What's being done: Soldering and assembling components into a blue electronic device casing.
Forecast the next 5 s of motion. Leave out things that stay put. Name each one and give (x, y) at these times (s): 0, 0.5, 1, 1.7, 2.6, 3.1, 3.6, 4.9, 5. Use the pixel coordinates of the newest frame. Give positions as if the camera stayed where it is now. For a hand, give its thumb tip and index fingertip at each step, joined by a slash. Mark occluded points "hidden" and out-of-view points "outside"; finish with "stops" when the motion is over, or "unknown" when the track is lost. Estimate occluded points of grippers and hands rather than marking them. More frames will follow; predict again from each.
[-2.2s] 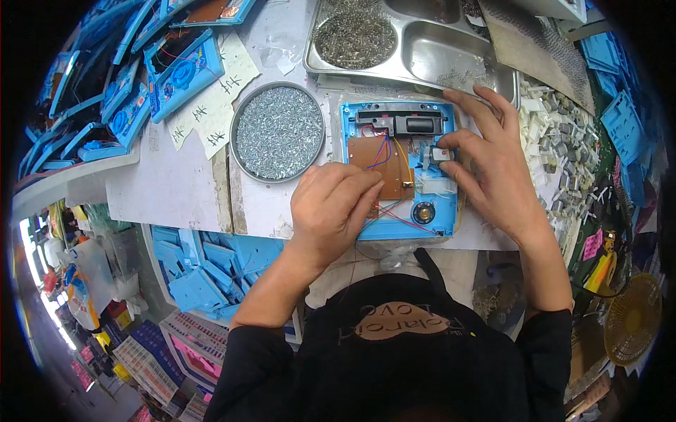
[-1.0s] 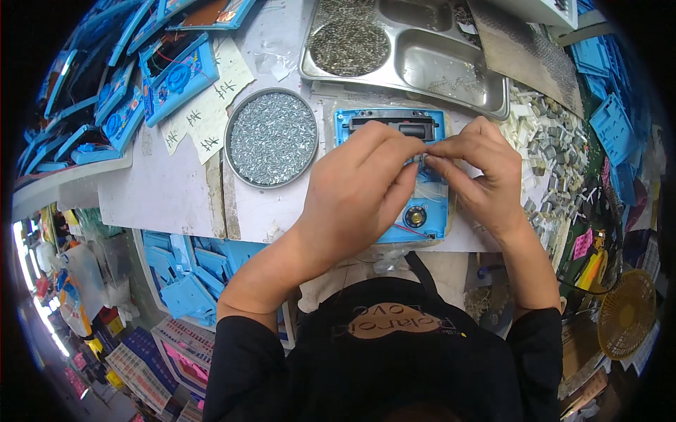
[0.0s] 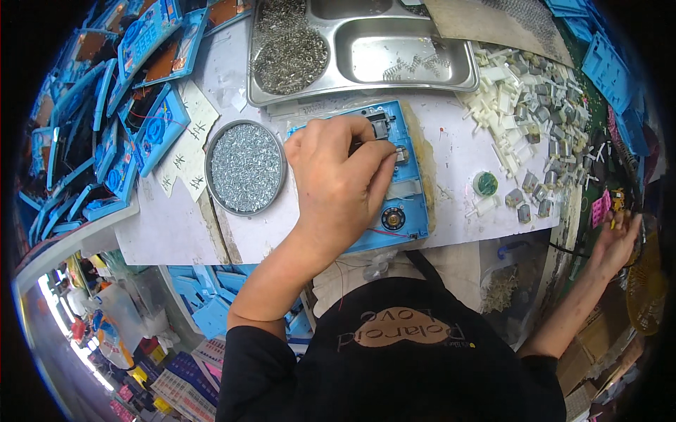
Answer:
black soldering iron: hidden (627, 230) (485, 193) (483, 189) (499, 187) (481, 207) (476, 211) (493, 207) (506, 200)
left hand: (382, 159)/(386, 150) (384, 160)/(385, 150) (381, 161)/(385, 150) (385, 160)/(390, 149) (379, 168)/(391, 159) (389, 172)/(391, 163) (388, 173)/(393, 164) (360, 177)/(368, 159) (286, 180)/(286, 155)
right hand: (634, 220)/(630, 205) (626, 269)/(630, 248) (486, 206)/(488, 185) (482, 201)/(486, 182) (503, 200)/(506, 176) (483, 218)/(487, 201) (475, 219)/(477, 204) (494, 220)/(499, 203) (506, 217)/(512, 196)

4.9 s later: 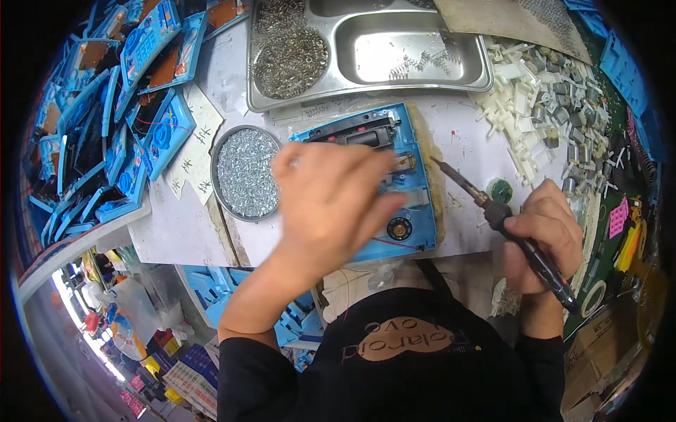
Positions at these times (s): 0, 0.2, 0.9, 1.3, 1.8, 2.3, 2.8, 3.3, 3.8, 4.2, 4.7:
black soldering iron: (505, 223) (520, 214) (448, 143) (395, 130) (398, 134) (479, 157) (454, 216) (443, 212) (448, 217) (449, 211) (441, 203)
thin red wire: hidden hidden (376, 167) (372, 166) (372, 154) (363, 159) (359, 157) (358, 157) (357, 158) (357, 158) (353, 165)
left hand: (366, 185)/(372, 167) (289, 187)/(287, 163) (365, 178)/(366, 168) (372, 176)/(371, 167) (368, 169)/(365, 169) (356, 175)/(346, 169) (350, 168)/(342, 165) stops
right hand: (505, 235)/(512, 219) (518, 233)/(526, 211) (437, 186)/(434, 130) (389, 164)/(364, 109) (391, 162)/(370, 112) (449, 187)/(460, 150) (443, 224)/(452, 208) (435, 218)/(432, 208) (444, 223)/(433, 216) (443, 217)/(440, 204) (436, 208)/(429, 192)

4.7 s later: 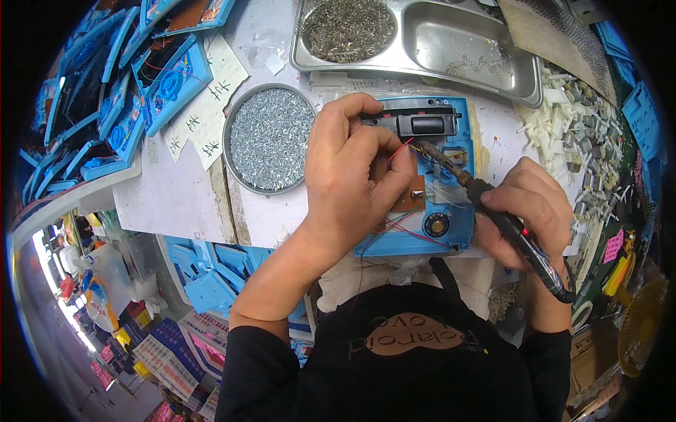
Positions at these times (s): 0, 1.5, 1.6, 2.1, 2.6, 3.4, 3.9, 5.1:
black soldering iron: (491, 205) (514, 215) (533, 216) (490, 160) (473, 160) (523, 246) (518, 248) (548, 240)
left hand: (395, 149)/(388, 144) (397, 153)/(391, 143) (411, 176)/(411, 160) (432, 190)/(433, 179) (432, 186)/(426, 176) (413, 213)/(428, 204) stops
right hand: (480, 209)/(488, 192) (503, 217)/(518, 205) (520, 218)/(538, 204) (477, 189)/(491, 142) (460, 183)/(466, 142) (515, 254)/(514, 235) (507, 253)/(505, 236) (543, 256)/(546, 228)

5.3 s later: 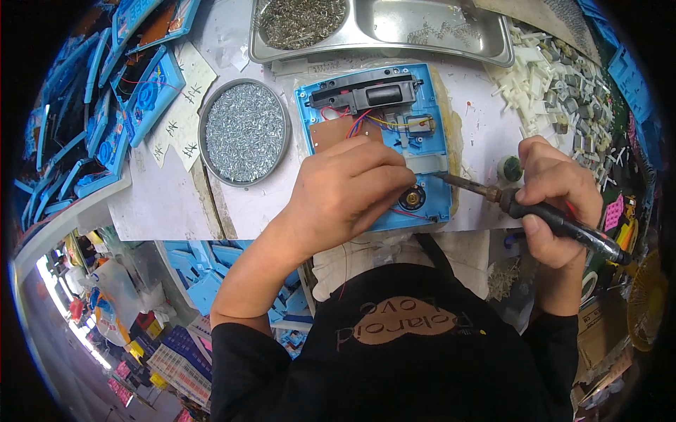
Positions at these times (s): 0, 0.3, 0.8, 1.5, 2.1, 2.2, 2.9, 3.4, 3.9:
black soldering iron: (530, 208) (509, 215) (504, 214) (529, 215) (658, 265) (655, 224) hidden hidden hidden
left hand: (391, 189)/(406, 177) (391, 188)/(405, 179) (392, 189)/(405, 180) (389, 191)/(400, 179) (369, 188)/(385, 179) (369, 188)/(385, 179) (375, 192)/(389, 181) (379, 200)/(395, 185) (392, 156)/(406, 130)
right hand: (524, 223)/(526, 195) (502, 224)/(501, 204) (495, 222)/(493, 205) (523, 223)/(525, 199) unknown

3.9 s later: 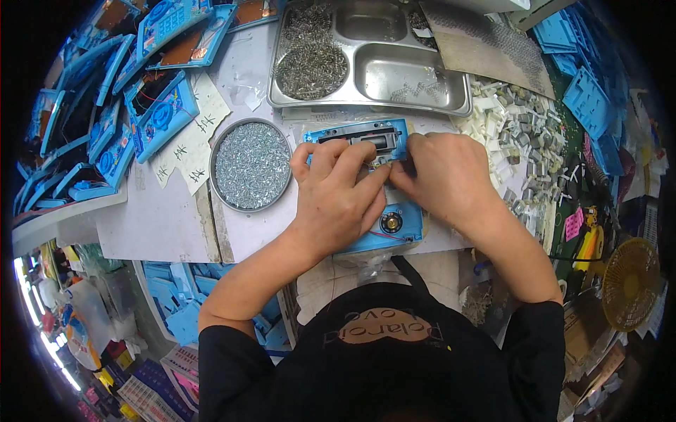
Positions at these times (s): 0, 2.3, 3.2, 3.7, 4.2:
blue plastic back cover: hidden (599, 130) (375, 153) (470, 136) (372, 180)
left hand: (375, 191)/(386, 170) (424, 213)/(440, 157) (367, 161)/(326, 108) (379, 234)/(380, 205) (354, 213)/(311, 154)
right hand: (401, 165)/(419, 160) (618, 149)/(617, 132) (441, 202)/(455, 148) (517, 179)/(510, 151) (421, 220)/(430, 175)

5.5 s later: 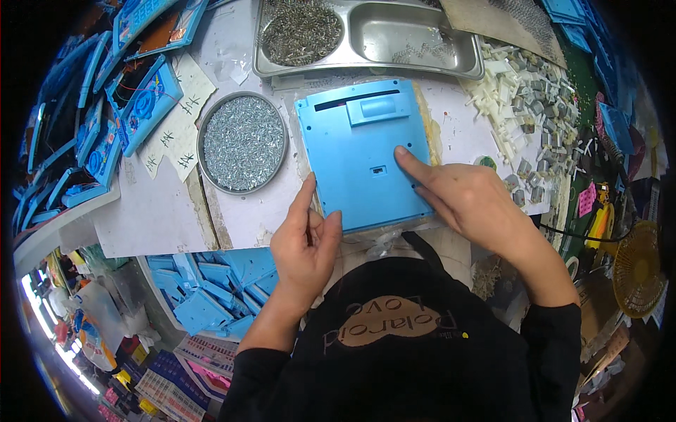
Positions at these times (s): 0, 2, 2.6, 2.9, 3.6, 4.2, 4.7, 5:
blue plastic back cover: (365, 156) (352, 151) (366, 156) (365, 156) (363, 163) (373, 154) (366, 162) (367, 160)
left hand: (334, 214)/(308, 175) (348, 235)/(317, 172) (344, 215)/(315, 159) (339, 217)/(313, 159) (343, 243)/(320, 168) (236, 146)/(227, 134) (333, 181)/(308, 141) (326, 181)/(303, 144)
right hand: (423, 192)/(400, 154) (365, 222)/(322, 197) (426, 163)/(426, 123) (422, 167)/(424, 124) (423, 168)/(421, 121) (425, 164)/(427, 122) (419, 176)/(424, 129) (423, 171)/(424, 129)

